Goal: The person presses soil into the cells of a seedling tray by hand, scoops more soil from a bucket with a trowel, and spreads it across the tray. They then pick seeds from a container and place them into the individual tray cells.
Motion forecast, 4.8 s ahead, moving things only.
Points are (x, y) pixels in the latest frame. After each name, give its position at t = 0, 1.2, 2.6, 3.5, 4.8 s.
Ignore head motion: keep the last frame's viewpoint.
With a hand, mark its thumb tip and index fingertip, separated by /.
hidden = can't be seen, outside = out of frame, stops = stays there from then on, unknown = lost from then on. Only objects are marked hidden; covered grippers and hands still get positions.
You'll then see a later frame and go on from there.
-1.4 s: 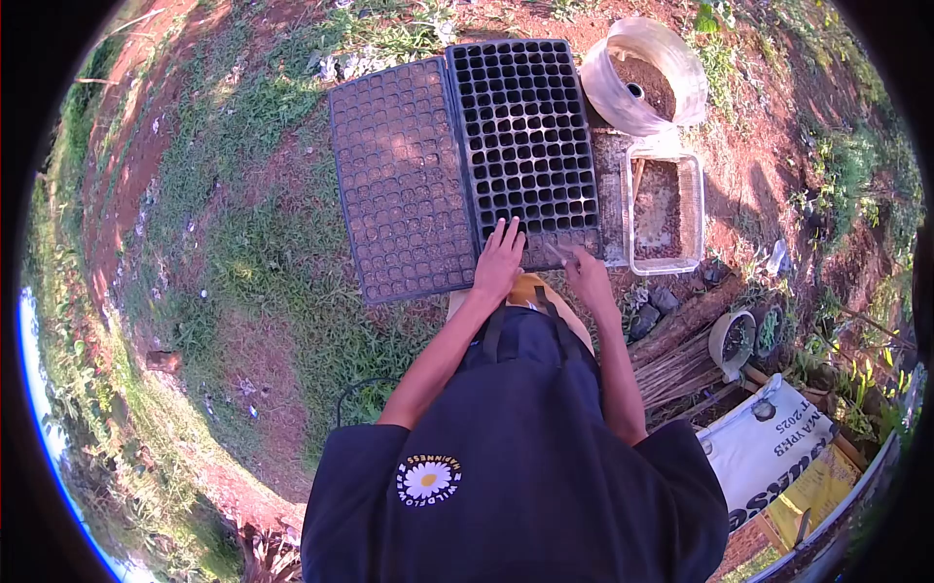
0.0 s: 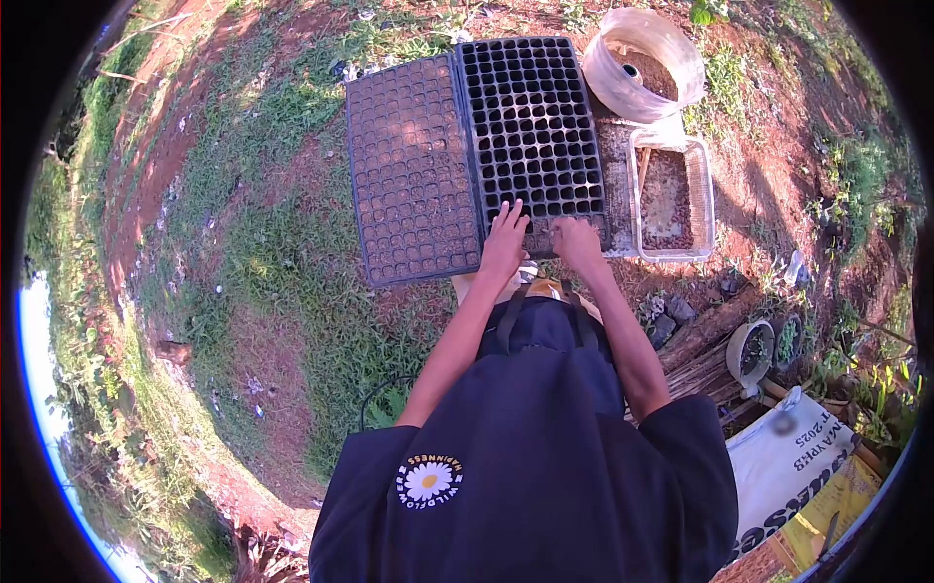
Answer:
small wooden stick: (550, 227) (545, 220) (548, 221) (546, 227) (563, 187)
right hand: (557, 232)/(556, 227) (554, 229)/(556, 225) (558, 228)/(561, 222) (555, 231)/(555, 230) (570, 191)/(571, 181)

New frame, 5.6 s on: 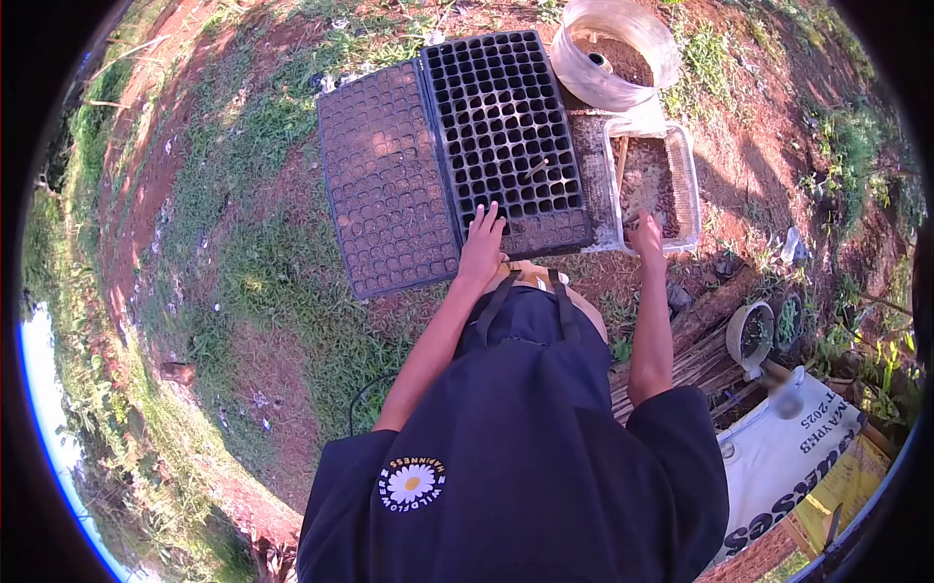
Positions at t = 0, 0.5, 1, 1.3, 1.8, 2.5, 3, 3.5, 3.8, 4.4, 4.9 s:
right hand: (626, 230)/(635, 217) (625, 229)/(629, 222) (625, 216)/(625, 208) (621, 214)/(623, 207) (621, 196)/(623, 189) (525, 227)/(525, 220) (521, 230)/(519, 224) (520, 230)/(520, 223) (519, 229)/(519, 222) (532, 230)/(529, 215) (531, 244)/(520, 216)

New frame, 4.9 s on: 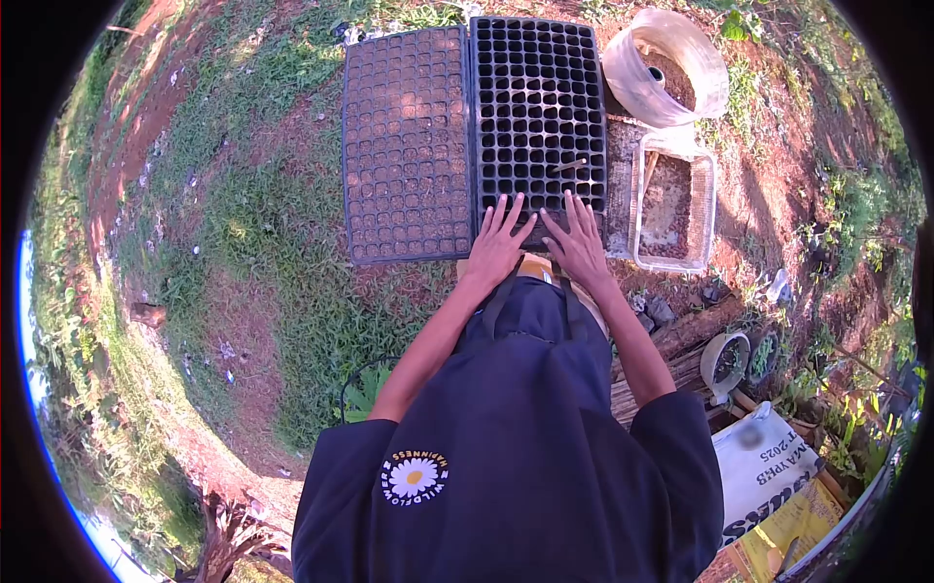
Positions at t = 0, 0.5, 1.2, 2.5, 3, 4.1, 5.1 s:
left hand: (517, 251)/(534, 215) (516, 250)/(520, 208) (522, 253)/(534, 210) (520, 252)/(536, 209) (523, 252)/(535, 207) (512, 247)/(503, 203) (510, 249)/(502, 204)

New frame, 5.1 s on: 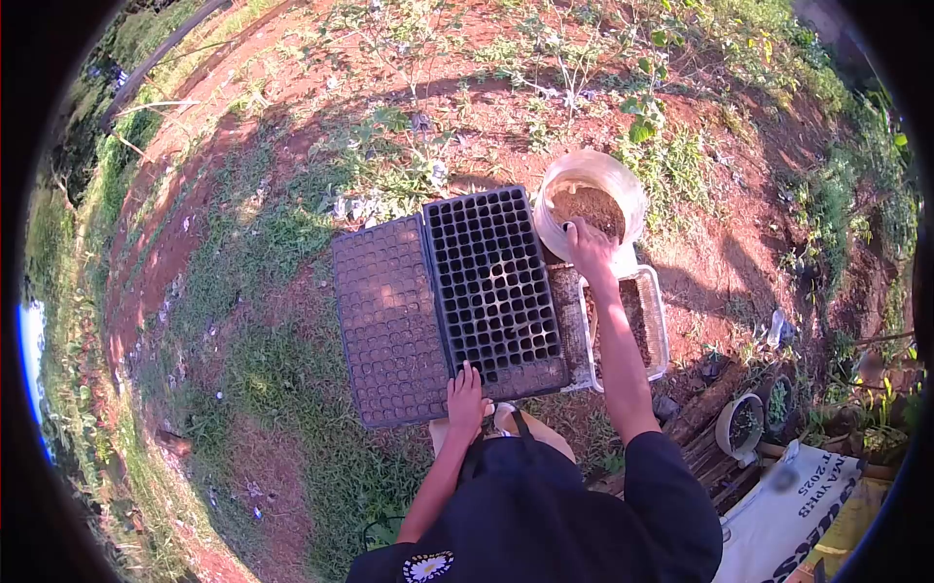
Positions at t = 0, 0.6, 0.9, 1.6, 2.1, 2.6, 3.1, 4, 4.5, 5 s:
metal garden trowel: (569, 227) (569, 227) (575, 230) (615, 202) (611, 197) (616, 185) (603, 197) (586, 202) (582, 202) (579, 194)
left hand: (488, 402)/(474, 368) (489, 401)/(474, 369) (494, 396)/(476, 372) (555, 207)/(535, 190) (543, 198)/(536, 182) (541, 198)/(535, 182) (542, 197)/(536, 181) (540, 196)/(534, 182) (538, 199)/(531, 186) (522, 202)/(498, 186)
right hand: (570, 229)/(572, 221) (572, 228)/(574, 222) (571, 213)/(579, 214) (630, 205)/(625, 202) (621, 215)/(613, 202) (612, 224)/(611, 206) (608, 224)/(609, 213) (588, 223)/(593, 211) (588, 220)/(591, 212) (590, 211)/(591, 201)

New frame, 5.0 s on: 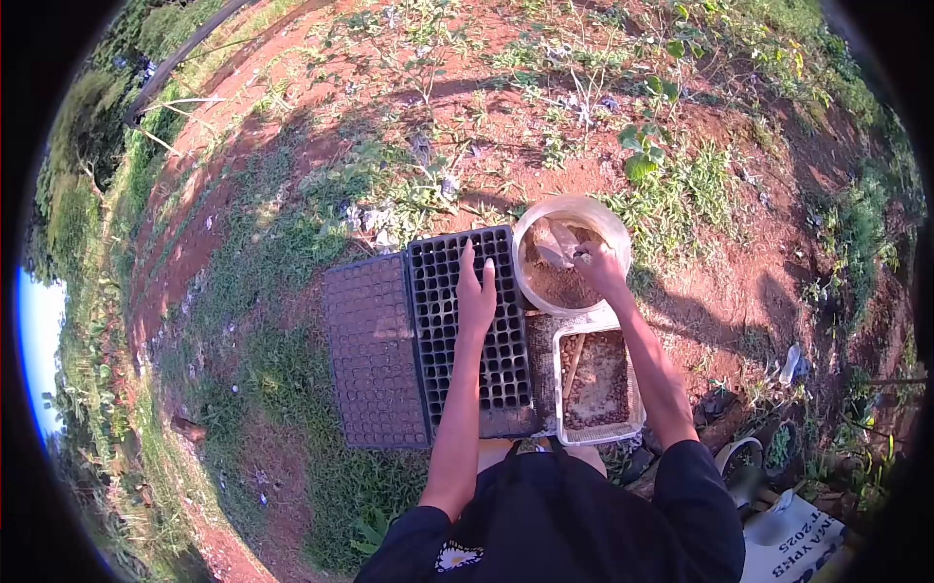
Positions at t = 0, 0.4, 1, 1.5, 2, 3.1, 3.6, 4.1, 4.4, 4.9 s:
metal garden trowel: (558, 246) (566, 251) (546, 307) (470, 407) (473, 442) stops
left hand: (488, 260)/(466, 240) (399, 360)/(385, 342) (391, 405)/(391, 394) (408, 411)/(411, 402) (445, 427)/(449, 416) (446, 435)/(453, 422) (444, 436)/(449, 421) (444, 436)/(451, 423) (442, 435)/(449, 425) (434, 435)/(441, 425)
right hand: (573, 260)/(578, 247) (591, 270)/(596, 256) (584, 333)/(582, 311) (512, 435)/(510, 416) (503, 463)/(504, 448) (501, 461)/(503, 448) (496, 458)/(498, 446) (496, 462)/(496, 452) (493, 463)/(494, 453) (501, 461)/(506, 449)

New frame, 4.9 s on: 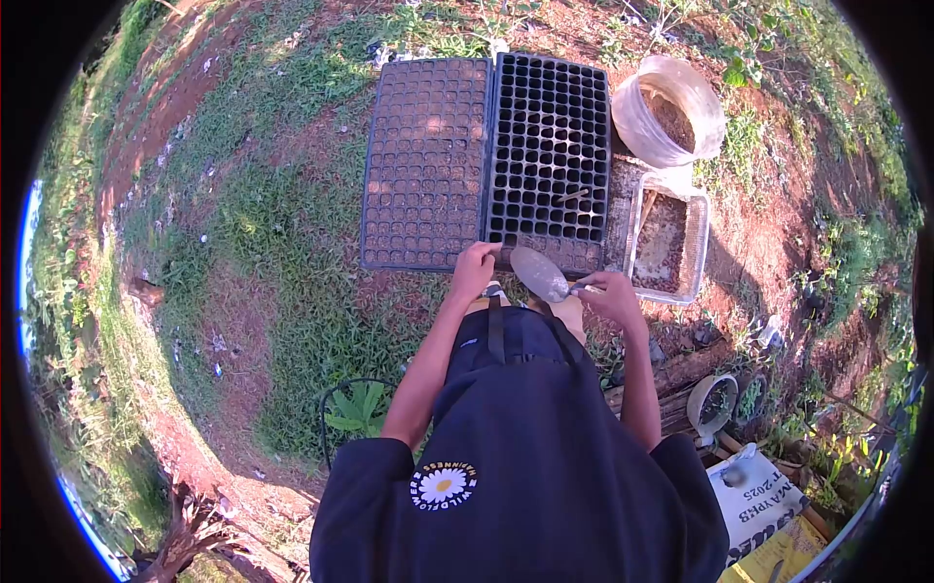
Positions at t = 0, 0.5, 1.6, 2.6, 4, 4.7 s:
metal garden trowel: (540, 275) (570, 254) (558, 263) (543, 250) (551, 259) (522, 254)
left hand: (489, 257)/(499, 247) (505, 269)/(504, 235) (492, 273)/(500, 231) unknown
right hand: (577, 293)/(580, 283) (587, 293)/(602, 281) (544, 299)/(556, 301) (532, 283)/(545, 288) (541, 292)/(551, 295) (520, 287)/(531, 289)

